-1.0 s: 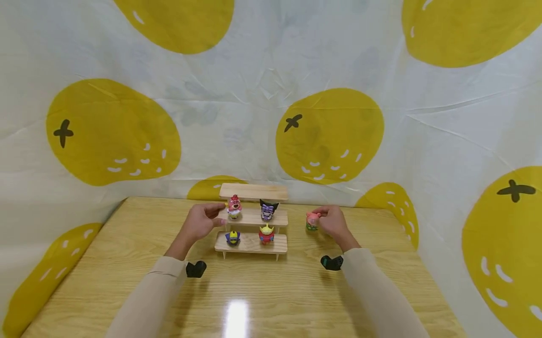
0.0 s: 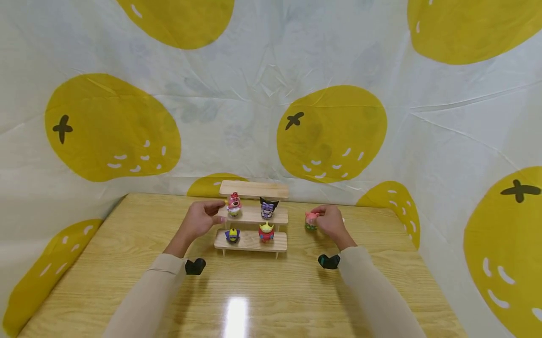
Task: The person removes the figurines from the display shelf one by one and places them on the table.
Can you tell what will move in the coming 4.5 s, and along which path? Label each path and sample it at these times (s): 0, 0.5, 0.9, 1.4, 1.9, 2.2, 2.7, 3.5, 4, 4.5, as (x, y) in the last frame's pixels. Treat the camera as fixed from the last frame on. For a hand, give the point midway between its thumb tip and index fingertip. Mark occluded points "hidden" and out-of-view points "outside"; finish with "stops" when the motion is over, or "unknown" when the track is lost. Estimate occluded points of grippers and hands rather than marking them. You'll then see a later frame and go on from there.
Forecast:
right hand: (315, 218) (315, 219) (314, 220) (316, 221) (316, 221) (318, 217) (320, 208) (289, 212) (273, 211) (270, 208)

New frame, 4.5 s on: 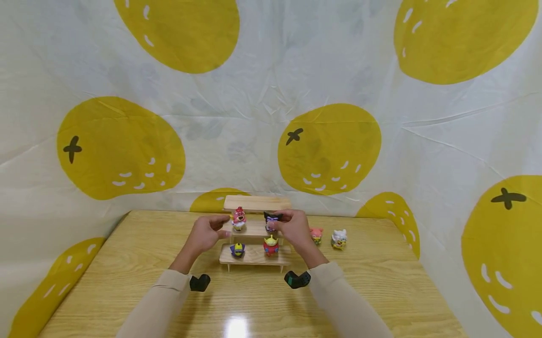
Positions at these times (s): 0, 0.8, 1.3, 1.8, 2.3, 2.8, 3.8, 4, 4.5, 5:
black and purple Kuromi figurine: (272, 223) (280, 223) (286, 224) (292, 228) (300, 231) (307, 233) (317, 238) (319, 239) (325, 241) (328, 243)
right hand: (275, 220) (283, 221) (290, 223) (297, 226) (305, 229) (312, 232) (323, 236) (326, 237) (330, 239) (335, 242)

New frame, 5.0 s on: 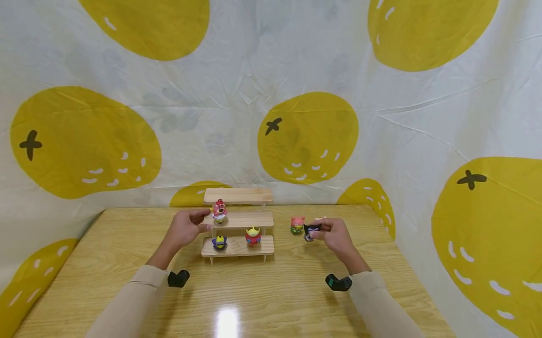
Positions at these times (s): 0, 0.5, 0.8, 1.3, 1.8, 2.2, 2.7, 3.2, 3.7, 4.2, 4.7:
black and purple Kuromi figurine: (310, 232) (313, 234) (315, 235) (317, 235) (318, 235) (319, 236) (320, 236) stops
right hand: (316, 230) (319, 232) (320, 232) (323, 233) (324, 233) (325, 233) (326, 234) stops

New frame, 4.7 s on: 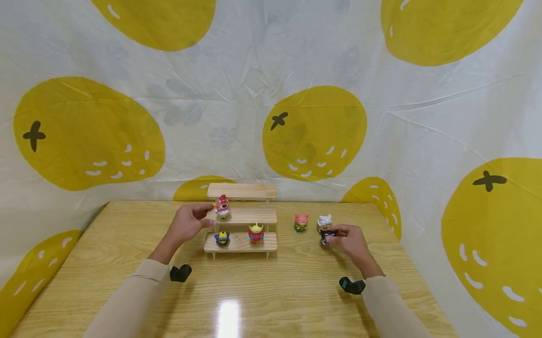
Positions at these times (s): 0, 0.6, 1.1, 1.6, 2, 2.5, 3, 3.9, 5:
right hand: (332, 236) (333, 235) (334, 236) (334, 236) (333, 236) (333, 237) (333, 236) (334, 237) (338, 221)

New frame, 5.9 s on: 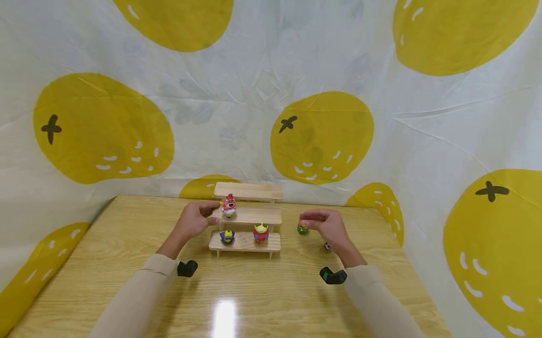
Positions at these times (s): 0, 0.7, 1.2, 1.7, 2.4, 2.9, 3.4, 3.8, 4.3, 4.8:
pink and white bear figurine: (229, 206) (229, 206) (229, 206) (229, 206) (229, 206) (230, 206) (230, 207) (232, 205) (237, 206) (242, 205)
right hand: (308, 219) (285, 212) (275, 209) (258, 207) (243, 206) (232, 203) (229, 203) (232, 202) (237, 203) (244, 202)

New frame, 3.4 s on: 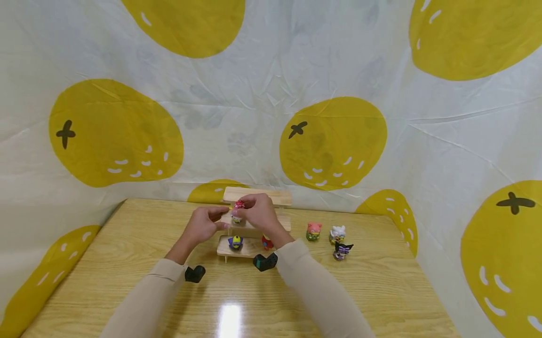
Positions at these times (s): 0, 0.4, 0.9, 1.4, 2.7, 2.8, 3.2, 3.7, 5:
pink and white bear figurine: (238, 212) (240, 211) (246, 211) (251, 211) (267, 212) (268, 212) (273, 212) (279, 212) (290, 214)
right hand: (238, 209) (240, 208) (246, 208) (252, 208) (269, 210) (270, 210) (273, 210) (281, 210) (291, 211)

